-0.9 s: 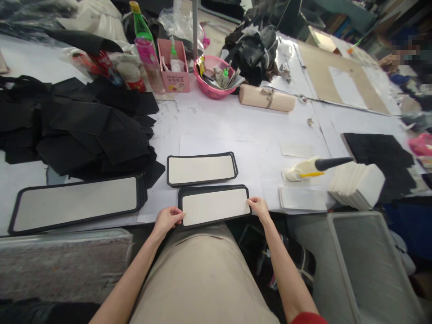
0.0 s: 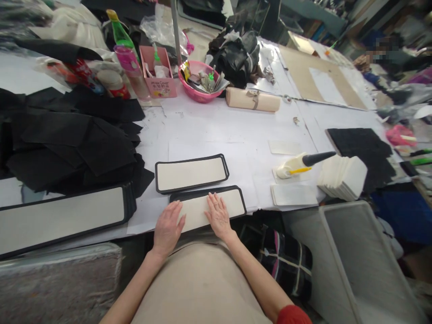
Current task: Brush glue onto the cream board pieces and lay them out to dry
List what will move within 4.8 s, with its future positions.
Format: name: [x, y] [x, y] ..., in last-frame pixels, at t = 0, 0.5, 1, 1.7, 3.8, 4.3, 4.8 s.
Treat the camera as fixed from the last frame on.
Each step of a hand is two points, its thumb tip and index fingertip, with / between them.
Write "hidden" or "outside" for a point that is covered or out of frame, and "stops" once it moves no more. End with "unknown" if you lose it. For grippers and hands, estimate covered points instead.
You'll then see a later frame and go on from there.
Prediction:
cream board piece: [203, 211] [209, 209] [209, 209] [208, 212] [195, 173] stops
cream board piece: [286, 147] [286, 147] [286, 147] [286, 147] [291, 143] [291, 142] [297, 135]
black rounded panel: [205, 209] [205, 209] [205, 209] [208, 212] [195, 173] stops
left hand: [184, 218]/[183, 207] [195, 224]/[196, 206] [193, 223]/[193, 205] [175, 225]/[173, 223] unknown
right hand: [208, 212]/[207, 198] [228, 204]/[234, 189] [230, 203]/[235, 189] [243, 205]/[243, 201] [273, 147]/[273, 148] [275, 145]/[275, 146] [315, 140]/[314, 142]

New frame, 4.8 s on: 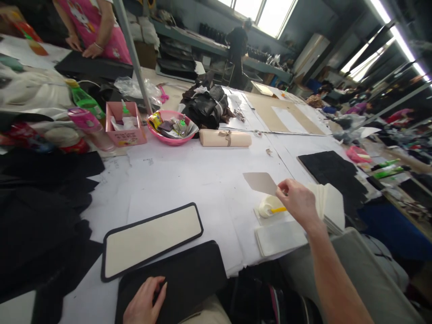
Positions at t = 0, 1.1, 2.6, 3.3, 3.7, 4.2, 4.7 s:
cream board piece: [262, 184] outside [161, 308] stops
left hand: [165, 288]/[164, 284] [146, 305]/[143, 307] [118, 320]/outside [120, 318]/outside stops
right hand: [280, 188]/[280, 189] [252, 302]/[255, 298] [221, 265]/[219, 266] stops

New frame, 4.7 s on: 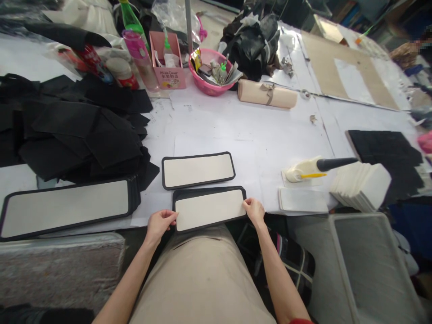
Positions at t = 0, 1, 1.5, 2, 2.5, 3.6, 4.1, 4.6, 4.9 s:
cream board piece: [210, 209] [212, 208] [211, 208] [206, 209] [211, 207] [210, 210] [212, 212] [211, 210] [203, 188]
black rounded panel: [210, 208] [210, 208] [210, 208] [210, 208] [210, 208] [210, 210] [212, 212] [211, 210] [203, 188]
left hand: [179, 212]/[175, 217] [179, 213]/[176, 216] [180, 212]/[175, 216] [191, 214]/[193, 202] [200, 218]/[198, 199] [179, 222]/[175, 221] [180, 221]/[175, 223] [176, 220]/[171, 221] [164, 199]/[159, 200]
right hand: [246, 203]/[244, 204] [245, 202]/[244, 203] [245, 202]/[246, 202] [211, 205]/[208, 193] [226, 200]/[233, 185] [244, 204]/[247, 202] [246, 206]/[249, 205] [245, 202]/[248, 201] [242, 181]/[244, 179]

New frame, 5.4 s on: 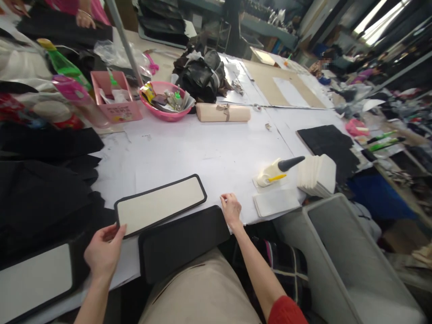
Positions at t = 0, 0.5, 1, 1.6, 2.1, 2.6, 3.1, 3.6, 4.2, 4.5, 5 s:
cream board piece: [277, 202] [277, 202] [278, 202] [300, 208] [285, 249] [255, 263] [235, 248] [184, 253] [186, 243] [187, 242] [191, 237]
left hand: [126, 224]/[118, 226] [127, 224]/[118, 225] [170, 245]/[170, 238] [173, 245]/[171, 241] [204, 239]/[204, 232] [195, 245]/[196, 242] [179, 252]/[176, 257] [140, 275]/[135, 282] [147, 261]/[141, 267] [149, 258]/[145, 265] [150, 255]/[148, 261]
right hand: [224, 197]/[223, 198] [260, 206]/[261, 206] [263, 205]/[263, 207] [318, 222]/[318, 222] [339, 288]/[340, 279] [308, 293]/[312, 294] [281, 255]/[281, 251] [227, 231]/[226, 234] [226, 222]/[224, 224] [226, 221]/[225, 223] [226, 220]/[226, 221]

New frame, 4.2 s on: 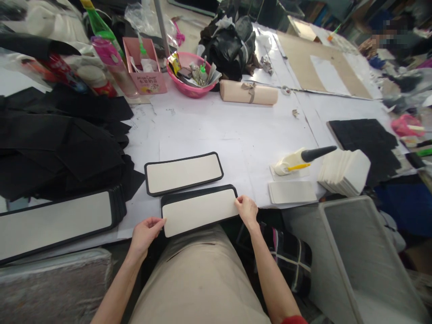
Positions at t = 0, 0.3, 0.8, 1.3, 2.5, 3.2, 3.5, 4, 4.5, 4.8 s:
left hand: [168, 219]/[163, 224] [170, 217]/[165, 222] [171, 215]/[168, 220] [171, 216]/[168, 220] [173, 216]/[168, 220] [172, 216]/[168, 220] [172, 216]/[168, 221] [187, 216]/[188, 203] [194, 217]/[193, 200] [194, 217]/[194, 200]
right hand: [239, 201]/[237, 203] [239, 200]/[237, 202] [239, 199]/[238, 201] [238, 198]/[238, 200] [238, 199]/[237, 200] [237, 199]/[237, 200] [239, 199]/[239, 199] [205, 206]/[203, 195] [219, 202]/[227, 186] [221, 201]/[227, 186]

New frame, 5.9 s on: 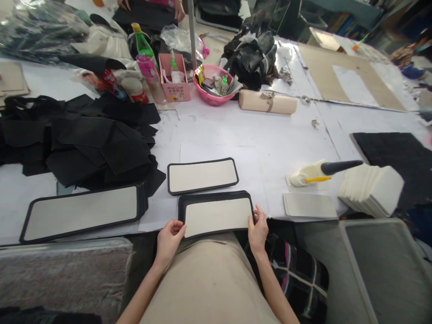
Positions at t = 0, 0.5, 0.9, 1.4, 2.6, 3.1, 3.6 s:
cream board piece: [219, 217] [206, 177] [204, 171] [204, 170] [99, 197] [57, 213] [51, 219]
black rounded panel: [219, 217] [205, 179] [204, 176] [203, 177] [131, 198] [90, 212] hidden
stack of black panels with cream boards: hidden [207, 159] [207, 159] [205, 155] outside outside hidden
left hand: [186, 226]/[182, 227] [170, 186]/[165, 187] [171, 179]/[164, 177] [185, 179]/[175, 166] [47, 204]/[57, 201] [17, 214]/[29, 217] [123, 240]/[122, 228]
right hand: [251, 215]/[255, 206] [241, 175]/[245, 168] [236, 170]/[238, 164] [222, 171]/[225, 159] [158, 181]/[170, 176] [118, 197]/[137, 187] [213, 195]/[222, 189]

